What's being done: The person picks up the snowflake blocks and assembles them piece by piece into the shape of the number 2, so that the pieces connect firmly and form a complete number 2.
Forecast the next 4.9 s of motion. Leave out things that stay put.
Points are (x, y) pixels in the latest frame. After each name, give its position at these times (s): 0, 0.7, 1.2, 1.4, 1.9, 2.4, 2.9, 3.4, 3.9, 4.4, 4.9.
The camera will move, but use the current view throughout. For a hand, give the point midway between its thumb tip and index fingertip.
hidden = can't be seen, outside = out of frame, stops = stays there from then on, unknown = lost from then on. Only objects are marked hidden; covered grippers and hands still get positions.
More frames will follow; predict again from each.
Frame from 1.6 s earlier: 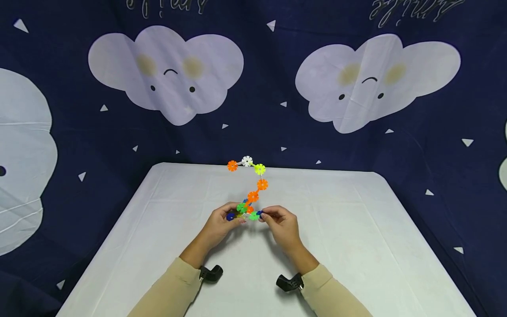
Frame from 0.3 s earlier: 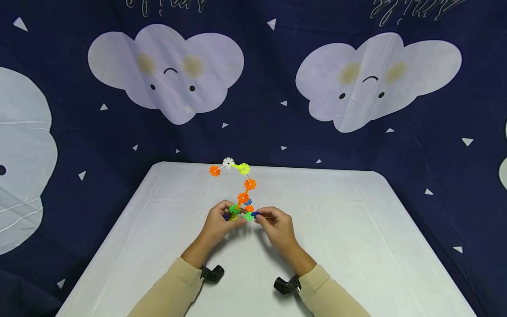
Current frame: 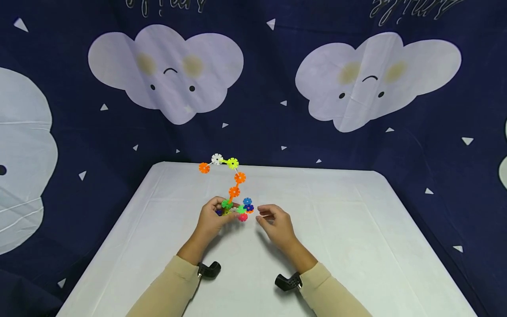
multicolored snowflake block assembly: (234, 191) (234, 192) (238, 194) (238, 195) (239, 197) (242, 200) (240, 198) stops
pink snowflake block: (243, 217) (244, 219) (260, 211) (259, 211) (257, 213) (256, 217) (256, 215) (256, 210) stops
orange snowflake block: (250, 211) (250, 211) (250, 211) (250, 211) (250, 211) (250, 211) (250, 211) hidden hidden hidden (265, 211)
right hand: (257, 214) (245, 220) (261, 210) (260, 209) (258, 210) (258, 215) (257, 211) (261, 207) (250, 211) (249, 211) (265, 213)

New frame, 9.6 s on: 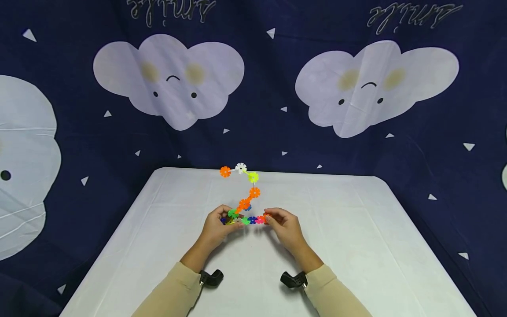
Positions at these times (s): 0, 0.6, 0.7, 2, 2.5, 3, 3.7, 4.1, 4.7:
light blue snowflake block: (248, 208) (248, 208) (248, 208) (277, 205) (278, 216) (277, 217) stops
right hand: (266, 215) (266, 210) (261, 211) (276, 205) (280, 215) (279, 217) (277, 219) stops

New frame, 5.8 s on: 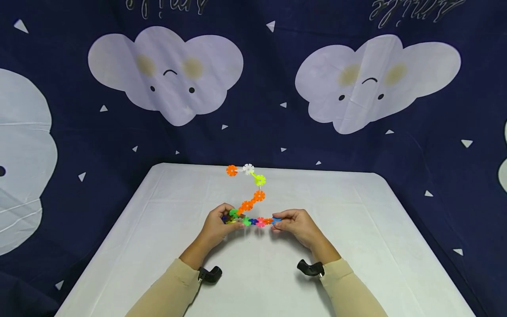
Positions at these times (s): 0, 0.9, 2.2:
multicolored snowflake block assembly: (247, 205) (249, 202) (252, 215)
dark blue snowflake block: (253, 221) (255, 219) (257, 232)
pink snowflake block: (261, 222) (262, 219) (264, 232)

